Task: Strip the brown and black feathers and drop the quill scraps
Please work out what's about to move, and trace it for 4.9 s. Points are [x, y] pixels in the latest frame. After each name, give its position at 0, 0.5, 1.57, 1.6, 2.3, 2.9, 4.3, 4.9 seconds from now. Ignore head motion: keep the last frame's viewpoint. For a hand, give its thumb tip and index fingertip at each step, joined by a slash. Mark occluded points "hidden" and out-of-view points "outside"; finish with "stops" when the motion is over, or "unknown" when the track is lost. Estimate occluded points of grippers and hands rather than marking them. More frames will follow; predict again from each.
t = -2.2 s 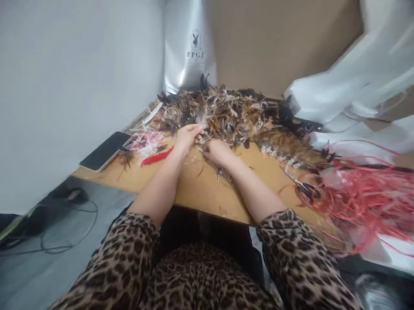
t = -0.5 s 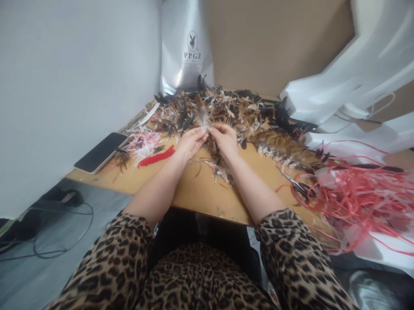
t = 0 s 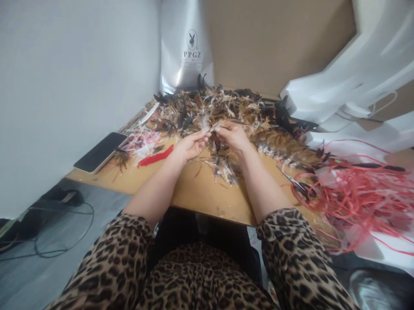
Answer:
small bunch of brown and black feathers with white down: [206, 121] [207, 120] [202, 120] [202, 120] [195, 117] [196, 118] [200, 119] [204, 121]
right hand: [214, 128]/[217, 131] [212, 125]/[213, 128] [206, 137]/[205, 129] [206, 137]/[204, 130] [222, 138]/[222, 138] [223, 143]/[221, 138] [237, 131]/[240, 135] [233, 157]/[234, 157]

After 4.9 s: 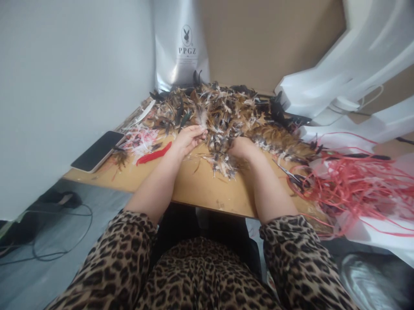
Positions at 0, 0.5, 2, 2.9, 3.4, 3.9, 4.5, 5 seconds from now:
small bunch of brown and black feathers with white down: [202, 117] [212, 125] [211, 124] [215, 126] [213, 125] [213, 125] [213, 123] [206, 120]
dark brown feather: hidden [225, 131] [230, 123] [222, 124] hidden hidden hidden hidden
left hand: [206, 130]/[205, 129] [211, 139]/[212, 137] [213, 135]/[212, 136] [216, 139]/[215, 140] [215, 137]/[213, 137] [215, 136]/[212, 139] [213, 133]/[212, 137] [210, 130]/[209, 134]
right hand: [230, 152]/[232, 152] [229, 131]/[229, 133] [222, 128]/[231, 135] [218, 130]/[220, 134] [213, 139]/[213, 137] [214, 140]/[212, 136] [223, 135]/[223, 138] [221, 150]/[221, 152]

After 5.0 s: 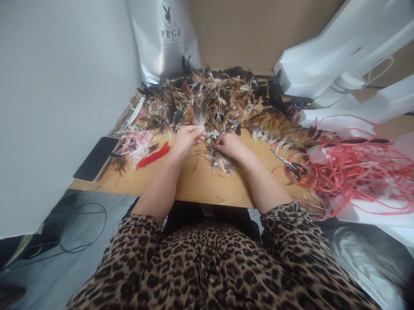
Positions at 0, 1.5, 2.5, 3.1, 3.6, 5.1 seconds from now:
left hand: [205, 128]/[204, 132] [211, 134]/[211, 134] [205, 129]/[204, 130] [203, 127]/[202, 129] [203, 127]/[202, 129] [210, 131]/[207, 132]
right hand: [218, 146]/[218, 148] [215, 127]/[217, 132] [215, 141]/[216, 142] [217, 136]/[217, 138] [220, 136]/[219, 138] [211, 129]/[214, 131]

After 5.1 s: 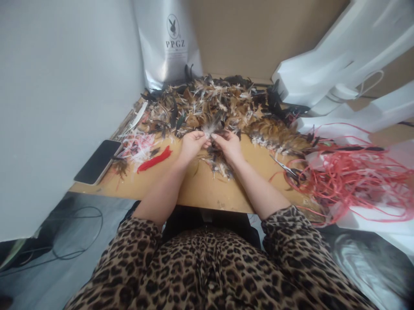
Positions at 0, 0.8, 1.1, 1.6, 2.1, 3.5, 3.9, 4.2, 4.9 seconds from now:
small bunch of brown and black feathers with white down: [209, 126] [210, 129] [208, 126] [211, 127] [205, 125] [212, 134] [217, 150] [201, 128] [215, 135]
slender black feather: hidden hidden hidden hidden hidden [222, 133] [232, 132] [236, 132] [222, 136]
left hand: [211, 136]/[208, 137] [209, 143]/[209, 141] [210, 137]/[208, 137] [213, 140]/[211, 139] [210, 137]/[208, 138] [213, 148]/[215, 146] [212, 161]/[211, 160] [206, 144]/[206, 143] [216, 150]/[222, 148]
right hand: [213, 135]/[215, 137] [215, 140]/[216, 138] [214, 135]/[216, 138] [214, 136]/[217, 139] [214, 141]/[215, 142] [231, 127]/[231, 130] [243, 119]/[243, 125] [243, 118]/[245, 123] [227, 126]/[229, 130]

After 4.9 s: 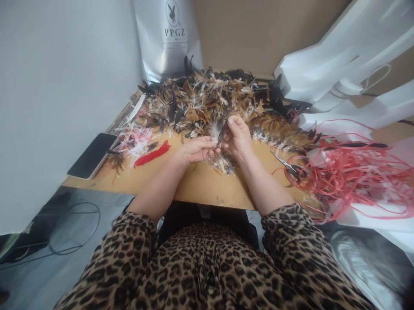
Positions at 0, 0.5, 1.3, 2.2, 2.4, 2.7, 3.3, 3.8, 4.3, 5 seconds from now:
small bunch of brown and black feathers with white down: [215, 129] [206, 122] [207, 121] [201, 122] [197, 117] stops
slender black feather: [223, 130] [213, 122] [214, 121] [179, 114] [165, 136] stops
left hand: [216, 145]/[222, 142] [210, 136]/[212, 133] [209, 134]/[210, 132] [206, 133]/[205, 132] [203, 130]/[202, 130] [203, 129]/[201, 129] stops
right hand: [229, 118]/[230, 123] [223, 121]/[223, 125] [218, 126]/[221, 131] [191, 103]/[191, 99] [214, 129]/[214, 129] [218, 145]/[219, 147] [222, 146]/[223, 147] [215, 150]/[217, 152] [217, 163]/[216, 161] [214, 136]/[214, 136]

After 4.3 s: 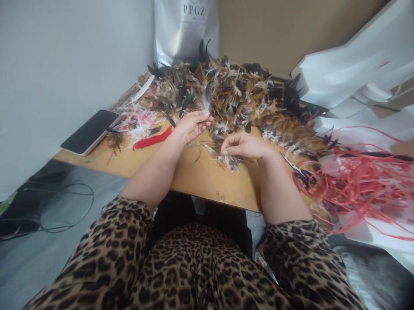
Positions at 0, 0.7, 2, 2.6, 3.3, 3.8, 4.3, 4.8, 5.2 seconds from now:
small bunch of brown and black feathers with white down: [206, 102] [205, 102] [209, 103] [213, 104] [209, 102] [212, 105] [217, 105] [201, 96] [201, 96]
left hand: [210, 115]/[208, 115] [210, 115]/[207, 115] [211, 118]/[213, 116] [215, 121]/[215, 122] [212, 118]/[211, 117] [216, 119]/[214, 121] [219, 121]/[217, 124] [206, 109]/[204, 110] [205, 109]/[204, 111]
right hand: [223, 154]/[223, 153] [222, 127]/[222, 127] [219, 109]/[222, 114] [214, 114]/[220, 117] [212, 121]/[212, 117] [214, 120]/[213, 117] [213, 112]/[220, 121] [232, 115]/[232, 118] [227, 120]/[225, 121]

